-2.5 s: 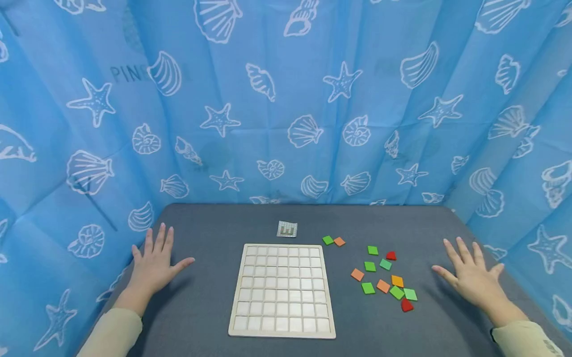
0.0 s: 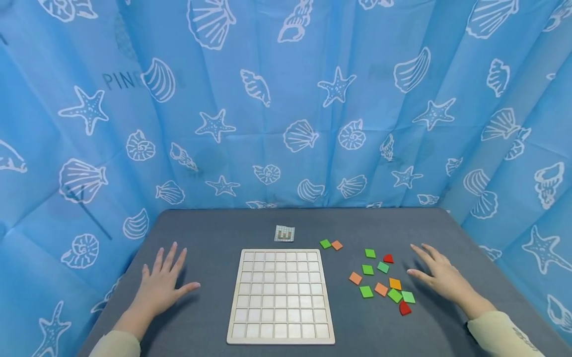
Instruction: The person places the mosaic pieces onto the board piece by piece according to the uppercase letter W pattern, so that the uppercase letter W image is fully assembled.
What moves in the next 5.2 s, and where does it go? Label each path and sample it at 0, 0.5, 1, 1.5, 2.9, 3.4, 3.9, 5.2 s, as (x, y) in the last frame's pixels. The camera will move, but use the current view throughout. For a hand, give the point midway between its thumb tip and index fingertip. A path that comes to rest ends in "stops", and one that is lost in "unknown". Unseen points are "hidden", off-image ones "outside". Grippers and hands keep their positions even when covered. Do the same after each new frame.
left hand: (198, 268) (220, 284) (241, 301) (244, 305) (247, 307) (248, 305) (251, 300) (249, 300)
right hand: (414, 259) (407, 267) (401, 277) (398, 282) (401, 281) (399, 279) (390, 269) (393, 261)

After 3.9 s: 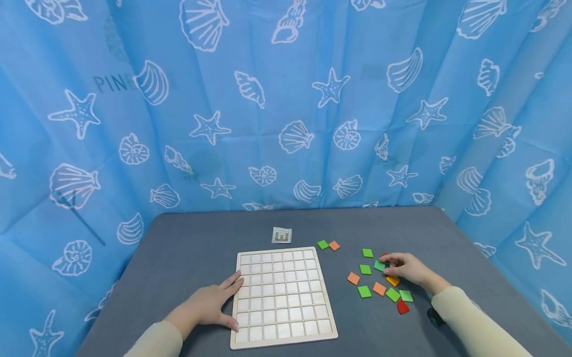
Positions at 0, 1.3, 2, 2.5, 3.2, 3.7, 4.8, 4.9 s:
teal green square tile: (379, 266) (383, 261) (364, 249) (345, 243) (317, 248) (298, 256) (258, 276) (257, 277)
right hand: (387, 268) (390, 260) (370, 251) (350, 246) (323, 250) (305, 257) (265, 272) (264, 273)

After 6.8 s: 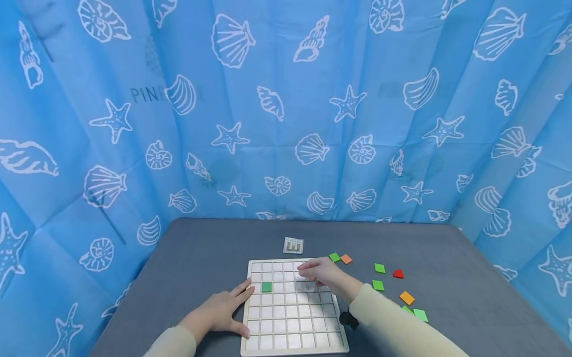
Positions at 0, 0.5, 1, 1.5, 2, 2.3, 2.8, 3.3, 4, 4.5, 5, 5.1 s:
bright orange square tile: (407, 297) (407, 297) (407, 297) (407, 297) (407, 297) (407, 297) (407, 297) (406, 297) (408, 294) (407, 292) (400, 274) (396, 272)
right hand: (304, 273) (336, 264) (364, 258) (385, 260) (405, 270) (411, 282) (412, 294) (412, 296) (415, 296) (414, 292) (406, 275) (403, 273)

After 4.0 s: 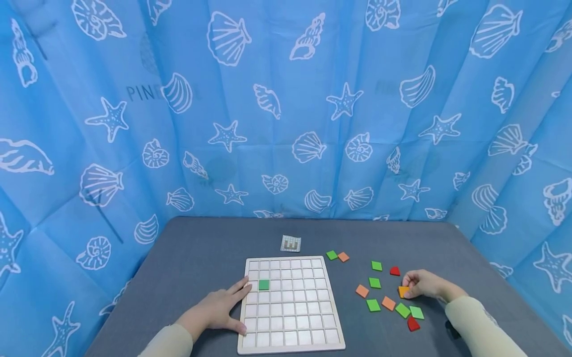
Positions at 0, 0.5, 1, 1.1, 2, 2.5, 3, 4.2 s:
bright orange square tile: (404, 292) (403, 289) (396, 272) (392, 270) (351, 276) (331, 278) (316, 281) (289, 291)
right hand: (411, 293) (410, 289) (402, 273) (400, 271) (359, 274) (338, 275) (323, 277) (297, 288)

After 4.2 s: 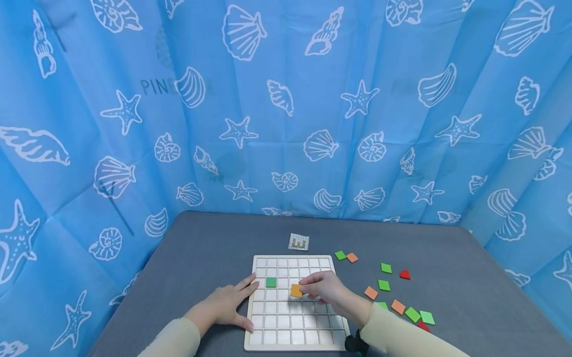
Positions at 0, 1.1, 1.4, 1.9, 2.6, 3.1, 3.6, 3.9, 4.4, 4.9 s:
bright orange square tile: (297, 291) (279, 292) (274, 293) stops
right hand: (305, 288) (285, 289) (282, 287) (280, 289) (282, 288) (302, 282) (335, 272) (356, 266) (381, 272) (391, 282)

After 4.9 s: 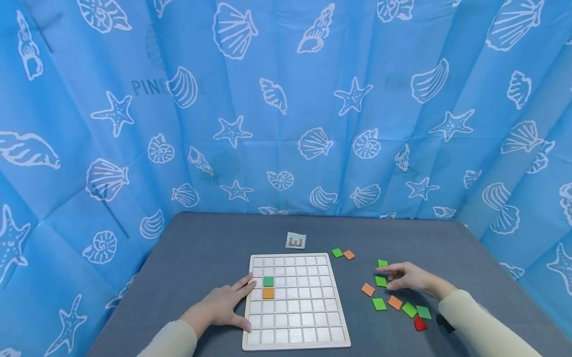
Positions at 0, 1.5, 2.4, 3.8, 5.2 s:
lime green square tile: (381, 281) (384, 282) (368, 271) (312, 288) (273, 304)
right hand: (387, 279) (393, 284) (376, 272) (321, 287) (280, 303)

